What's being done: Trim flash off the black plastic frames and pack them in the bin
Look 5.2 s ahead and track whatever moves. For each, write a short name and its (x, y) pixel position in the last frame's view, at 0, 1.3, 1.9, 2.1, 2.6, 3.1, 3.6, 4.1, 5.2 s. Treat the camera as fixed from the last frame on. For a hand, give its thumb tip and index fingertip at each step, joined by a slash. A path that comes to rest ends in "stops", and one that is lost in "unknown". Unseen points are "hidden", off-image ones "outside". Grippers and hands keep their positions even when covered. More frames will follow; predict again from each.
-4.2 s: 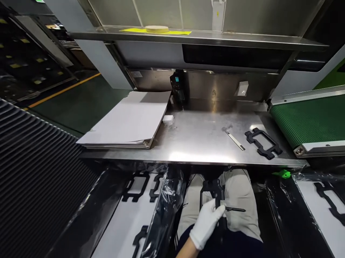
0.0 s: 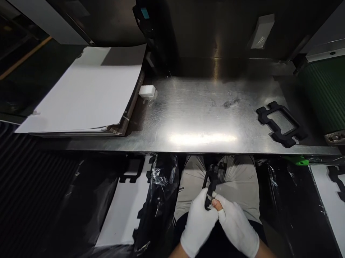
black plastic frame: (212, 185) (209, 180) (205, 199) (205, 198) (206, 201) (205, 202) (199, 194) (192, 137) (185, 146)
craft knife: (216, 201) (230, 185) (225, 223) (225, 222) (226, 224) (226, 221) (246, 202) (208, 143) (225, 131)
left hand: (216, 207)/(215, 204) (203, 186)/(210, 187) (219, 220)/(215, 214) (220, 220)/(214, 215) (218, 219)/(214, 216) (218, 216)/(212, 220) (197, 199)/(202, 226) (190, 128)/(190, 149) (180, 138)/(180, 164)
right hand: (213, 198)/(209, 211) (217, 185)/(218, 184) (224, 222)/(227, 232) (223, 221)/(225, 232) (224, 220)/(224, 229) (225, 219)/(224, 228) (245, 204)/(237, 206) (212, 145)/(208, 138) (226, 134)/(224, 128)

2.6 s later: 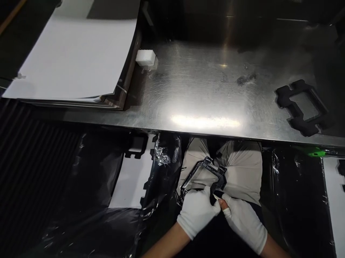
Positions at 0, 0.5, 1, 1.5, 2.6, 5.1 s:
black plastic frame: (203, 181) (202, 181) (197, 174) (193, 113) (185, 121) hidden
craft knife: (221, 201) (221, 199) (242, 184) (210, 125) (230, 112) hidden
left hand: (214, 198)/(210, 194) (214, 195)/(207, 197) (195, 179)/(198, 204) (191, 102)/(190, 125) (178, 112)/(178, 142) unknown
right hand: (220, 199)/(219, 206) (220, 198)/(219, 205) (242, 187)/(234, 187) (215, 126)/(210, 118) (232, 115)/(230, 108) unknown

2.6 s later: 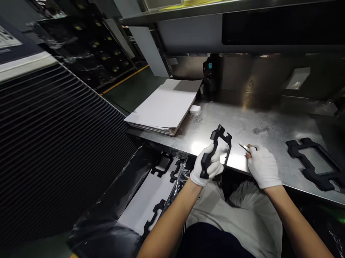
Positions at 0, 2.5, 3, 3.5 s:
black plastic frame: (217, 150) hidden hidden (87, 220)

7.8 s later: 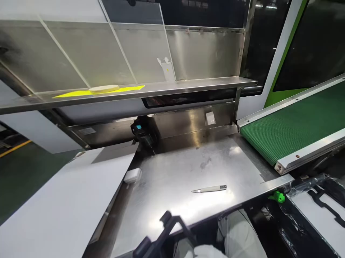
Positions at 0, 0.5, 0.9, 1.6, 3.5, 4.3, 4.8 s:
black plastic frame: (228, 215) outside outside outside outside outside outside
craft knife: (210, 189) (211, 189) outside outside hidden outside outside

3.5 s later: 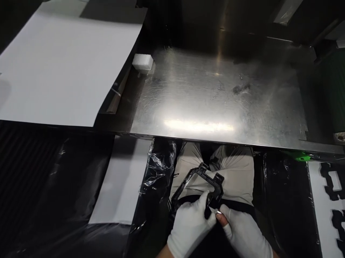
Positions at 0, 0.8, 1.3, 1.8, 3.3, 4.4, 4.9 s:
black plastic frame: (197, 191) (198, 191) (197, 190) (200, 161) (228, 107) (202, 128) (254, 170)
craft knife: hidden (218, 212) (218, 210) (265, 169) (231, 124) (259, 111) (259, 111)
left hand: (209, 208)/(208, 192) (210, 210)/(206, 210) (207, 203)/(203, 209) (198, 141)/(208, 172) (237, 95)/(233, 115) (179, 114)/(184, 141) (269, 177)/(267, 182)

